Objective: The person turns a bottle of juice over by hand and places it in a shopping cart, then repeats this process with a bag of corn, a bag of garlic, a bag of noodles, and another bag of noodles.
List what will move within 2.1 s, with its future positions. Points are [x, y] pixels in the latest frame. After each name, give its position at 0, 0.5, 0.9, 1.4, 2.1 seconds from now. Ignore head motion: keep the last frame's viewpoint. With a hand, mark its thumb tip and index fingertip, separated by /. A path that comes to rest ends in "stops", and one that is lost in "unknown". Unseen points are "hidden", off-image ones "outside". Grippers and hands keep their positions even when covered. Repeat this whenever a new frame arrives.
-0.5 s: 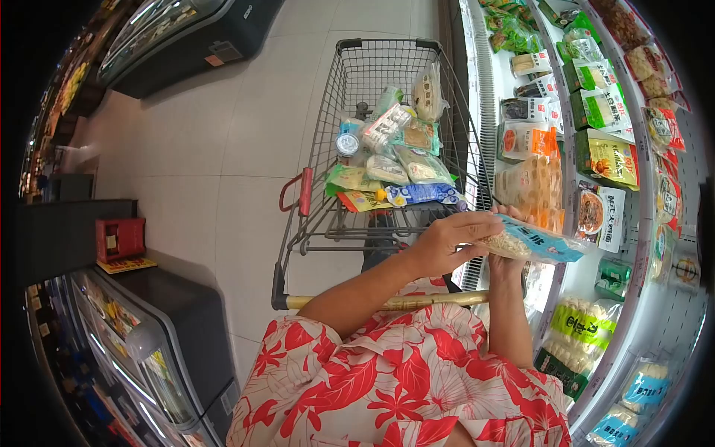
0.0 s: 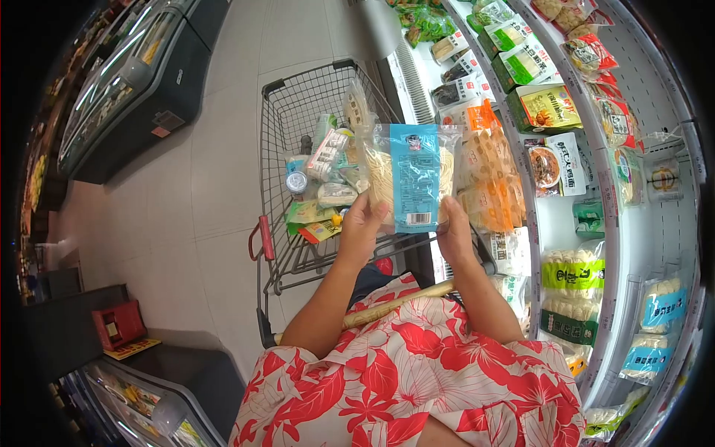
clear bag of noodles with blue label: [412, 178] [400, 180] [411, 203] [604, 258] [653, 319]
left hand: [384, 202]/[384, 186] [413, 223]/[361, 183] [364, 200]/[394, 185] [604, 266]/[600, 232] [636, 316]/[649, 289]
right hand: [457, 196]/[437, 189] [428, 230]/[436, 205] [439, 236]/[460, 202] [593, 297]/[599, 277] [629, 344]/[632, 354]

